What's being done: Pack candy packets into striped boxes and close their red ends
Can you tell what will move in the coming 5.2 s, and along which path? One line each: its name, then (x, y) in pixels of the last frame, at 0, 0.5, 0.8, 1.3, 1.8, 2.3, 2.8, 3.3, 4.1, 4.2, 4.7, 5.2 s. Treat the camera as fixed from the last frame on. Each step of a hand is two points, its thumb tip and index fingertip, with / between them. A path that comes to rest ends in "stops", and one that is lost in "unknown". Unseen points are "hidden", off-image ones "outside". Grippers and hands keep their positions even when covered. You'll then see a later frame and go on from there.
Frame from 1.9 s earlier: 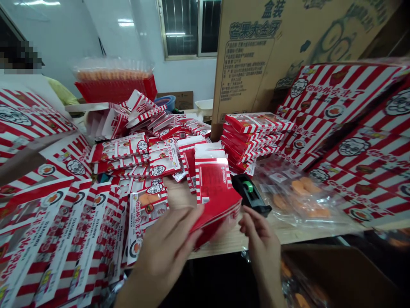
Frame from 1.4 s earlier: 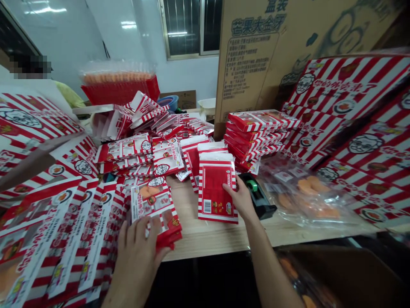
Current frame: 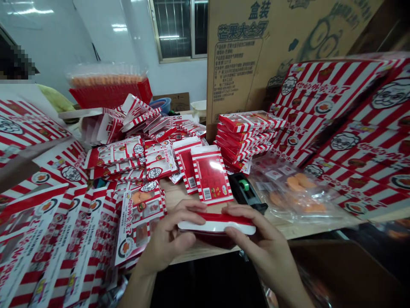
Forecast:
red-and-white striped candy box: (216, 227) (214, 228) (213, 228) (215, 225) (216, 222) (219, 220) (223, 217) (142, 201) (136, 217) stops
red-and-white striped candy box: (211, 175) (211, 175) (211, 175) (211, 175) (211, 175) (211, 175) (211, 175) (210, 175) (210, 204) (215, 209) (218, 215) (222, 222)
left hand: (194, 224)/(202, 223) (193, 237)/(198, 231) (192, 235)/(196, 236) (192, 229)/(195, 230) (192, 227)/(195, 227) (207, 235)/(208, 235) (216, 237)/(231, 221) (123, 243)/(120, 215) (191, 201)/(177, 180) (191, 207)/(175, 188) (194, 210)/(189, 183) (201, 222)/(206, 223)
right hand: (227, 225)/(227, 216) (234, 241)/(230, 230) (234, 240)/(227, 232) (259, 197)/(259, 203) (260, 210)/(262, 215) (263, 240)/(262, 248) (229, 223)/(231, 247) (222, 178)/(226, 171) (234, 204)/(236, 184) (239, 207)/(242, 188) (246, 210)/(246, 188) (232, 217)/(234, 208)

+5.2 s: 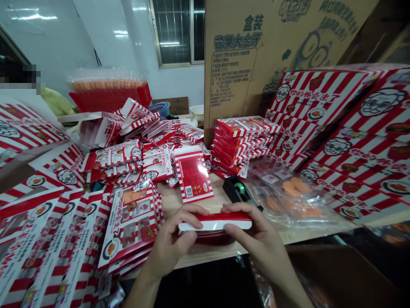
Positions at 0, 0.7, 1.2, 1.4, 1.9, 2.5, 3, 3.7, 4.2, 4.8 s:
red-and-white striped candy box: (215, 227) (208, 221) (201, 222) (201, 225) (206, 223) (208, 218) (211, 221) (212, 220) (221, 224) (230, 227)
left hand: (196, 227)/(201, 227) (185, 226)/(178, 225) (183, 233)/(190, 229) (181, 232)/(188, 228) (187, 242)/(188, 232) (196, 229)/(201, 228) (191, 229)/(199, 227) (194, 226)/(194, 223) (207, 240)/(219, 226) (229, 239)/(226, 217)
right hand: (227, 222)/(229, 213) (223, 223)/(228, 222) (213, 229)/(210, 230) (214, 233)/(210, 233) (223, 230)/(221, 228) (235, 210)/(223, 220) (257, 198)/(251, 197) (253, 216)/(258, 224) (221, 224)/(224, 251) (232, 230)/(238, 204)

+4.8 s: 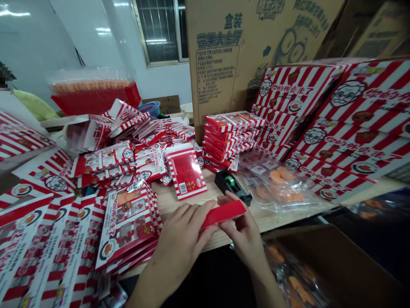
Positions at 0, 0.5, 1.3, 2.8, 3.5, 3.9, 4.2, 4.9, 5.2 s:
red-and-white striped candy box: (219, 215) (179, 218) (126, 223) stops
red-and-white striped candy box: (186, 171) (186, 170) (202, 200) (201, 210) (195, 211) (194, 213) (186, 212) (196, 210) (195, 210)
right hand: (223, 218)/(228, 194) (195, 176)/(198, 170) (221, 207)/(228, 189) (212, 212)/(213, 207) (214, 214)/(211, 211) (205, 222)/(204, 214) (191, 212)/(186, 212) (216, 214)/(210, 205) (225, 205)/(221, 206)

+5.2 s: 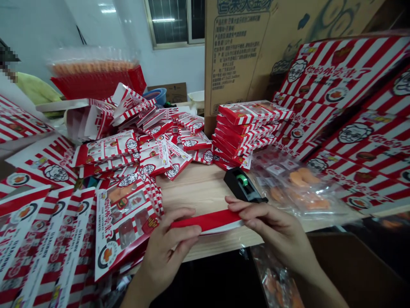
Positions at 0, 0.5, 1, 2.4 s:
red-and-white striped candy box: (208, 222) (207, 223) (206, 217) (216, 227)
left hand: (189, 234)/(198, 231) (194, 229)/(201, 225) (191, 221)/(200, 222) (205, 240)/(213, 232)
right hand: (245, 218)/(241, 219) (237, 234)/(235, 233) (247, 225)/(246, 216) (258, 208)/(261, 214)

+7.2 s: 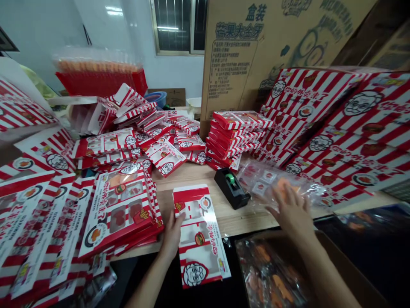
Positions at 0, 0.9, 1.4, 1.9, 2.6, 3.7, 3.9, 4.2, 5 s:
red-and-white striped candy box: (199, 237) (213, 276) (222, 286) (234, 294) (221, 289) (207, 195) (204, 203) (205, 207) (205, 209)
clear plastic candy packet: (275, 186) (262, 184) (237, 205) (243, 214) (220, 293) hidden hidden hidden hidden
left hand: (183, 215)/(181, 207) (199, 231)/(200, 226) (201, 233)/(198, 229) (217, 245)/(213, 252) (200, 237)/(191, 249) (191, 212)/(172, 195) (183, 209)/(177, 197) (171, 208)/(182, 208) (189, 207)/(206, 197)
right hand: (273, 201)/(273, 189) (252, 196)/(252, 194) (248, 224)/(242, 218) (256, 182)/(257, 171) (241, 256)/(241, 262) (236, 196)/(245, 183) (228, 196)/(227, 186) (232, 197)/(236, 182) (223, 205)/(219, 201)

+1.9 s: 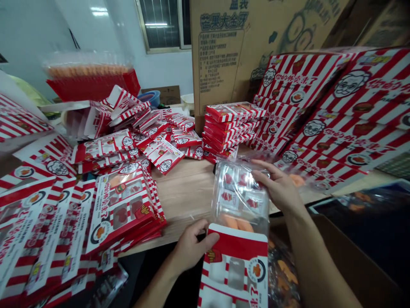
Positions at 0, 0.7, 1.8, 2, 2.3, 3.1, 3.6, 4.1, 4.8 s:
red-and-white striped candy box: (234, 274) (222, 271) (205, 186) (202, 194) (202, 197) (202, 198) (204, 196) (206, 198) (203, 200)
clear plastic candy packet: (241, 201) (222, 274) hidden hidden hidden hidden hidden hidden hidden
left hand: (216, 232)/(214, 239) (200, 226)/(193, 238) (190, 202)/(171, 189) (182, 201)/(175, 190) (169, 200)/(181, 200) (187, 198)/(201, 186) (185, 199)/(192, 188) (184, 201)/(191, 198) (187, 205)/(190, 205)
right hand: (251, 170)/(252, 159) (240, 240)/(241, 245) (231, 184)/(239, 170) (225, 185)/(222, 175) (228, 185)/(231, 170) (219, 193)/(213, 189) (221, 191)/(217, 178) (218, 198)/(212, 189) (216, 207)/(210, 199)

